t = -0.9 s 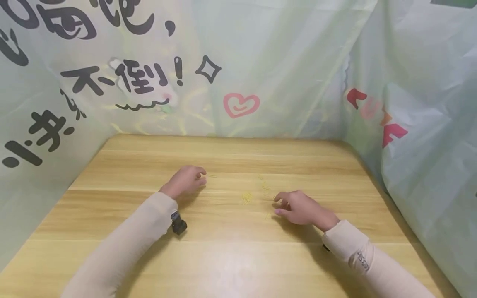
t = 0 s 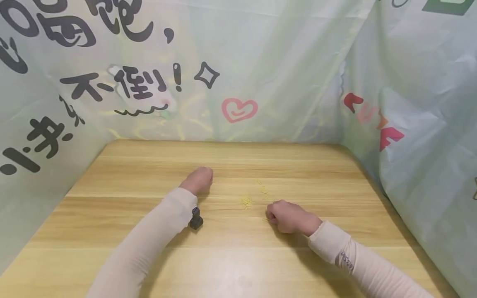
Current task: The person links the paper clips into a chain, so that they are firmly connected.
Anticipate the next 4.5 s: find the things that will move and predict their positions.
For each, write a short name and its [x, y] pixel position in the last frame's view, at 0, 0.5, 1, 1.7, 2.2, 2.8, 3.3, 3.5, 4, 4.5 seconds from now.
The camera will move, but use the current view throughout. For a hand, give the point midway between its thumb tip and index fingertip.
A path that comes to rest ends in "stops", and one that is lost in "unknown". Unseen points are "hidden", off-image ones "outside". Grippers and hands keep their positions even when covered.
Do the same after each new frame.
yellow paper clip: hidden [221, 181] [238, 179] [245, 182] stops
yellow paper clip: hidden [268, 205] [265, 191] [257, 182] [260, 177] [258, 178] [258, 176] [256, 174] [254, 181] [254, 179]
left hand: [212, 184] [224, 179] [238, 181] [246, 184] stops
right hand: [281, 220] [276, 214] [275, 199] [264, 183] [263, 177] [263, 175] [264, 177] [262, 179] stops

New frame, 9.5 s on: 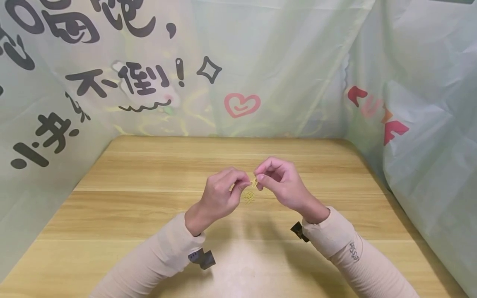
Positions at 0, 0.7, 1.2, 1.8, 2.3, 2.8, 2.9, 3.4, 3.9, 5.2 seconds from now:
yellow paper clip: [252, 182] [253, 183] [251, 183] [252, 184] [251, 184] [251, 185] [249, 185] [237, 190] [229, 189] hidden
yellow paper clip: [256, 180] [257, 182] [257, 182] [257, 182] [255, 185] [254, 188] [253, 187] [250, 185] [245, 185] [248, 183]
yellow paper clip: hidden hidden hidden hidden hidden hidden hidden hidden [278, 201] [261, 178]
right hand: [261, 177] [263, 178] [263, 179] [264, 178] [261, 182] [261, 183] [261, 182] [258, 181] [284, 201] [265, 180]

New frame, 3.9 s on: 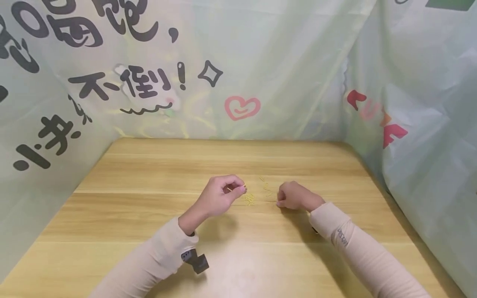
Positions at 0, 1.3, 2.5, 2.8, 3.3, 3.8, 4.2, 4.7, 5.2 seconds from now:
yellow paper clip: [278, 203] [262, 180] [260, 181] [258, 183] [258, 185] [255, 189] [258, 184] [248, 189] [242, 180]
right hand: [284, 203] [265, 181] [264, 181] [263, 182] [264, 184] [261, 189] [266, 179] [262, 181] [275, 191]

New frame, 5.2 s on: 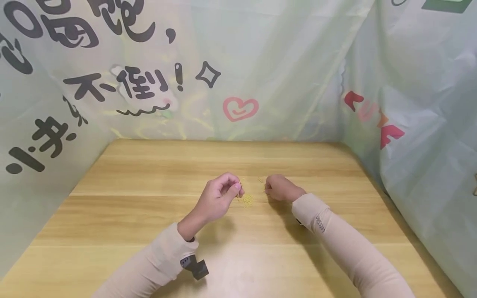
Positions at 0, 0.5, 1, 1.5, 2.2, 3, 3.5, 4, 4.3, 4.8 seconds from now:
yellow paper clip: [241, 182] [238, 180] [241, 183] [243, 185] [247, 187] [249, 190] [248, 192] hidden hidden hidden
yellow paper clip: [265, 185] [264, 170] [263, 177] [258, 182] [255, 183] [254, 188] [253, 192] [249, 187] [248, 188] [239, 189]
right hand: [274, 192] [265, 172] [264, 179] [262, 183] [261, 183] [259, 188] [257, 190] [257, 185] [254, 183] [268, 193]

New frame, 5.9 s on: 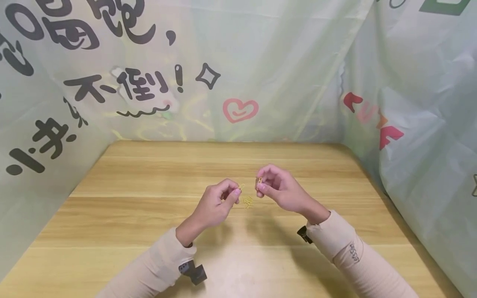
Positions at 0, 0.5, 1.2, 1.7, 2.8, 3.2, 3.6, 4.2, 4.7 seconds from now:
yellow paper clip: [241, 190] [241, 190] [242, 191] [245, 193] [244, 195] stops
yellow paper clip: [258, 183] [256, 187] [255, 188] [254, 188] [250, 193] stops
right hand: [260, 184] [262, 193] [261, 190] [258, 188] [254, 192] stops

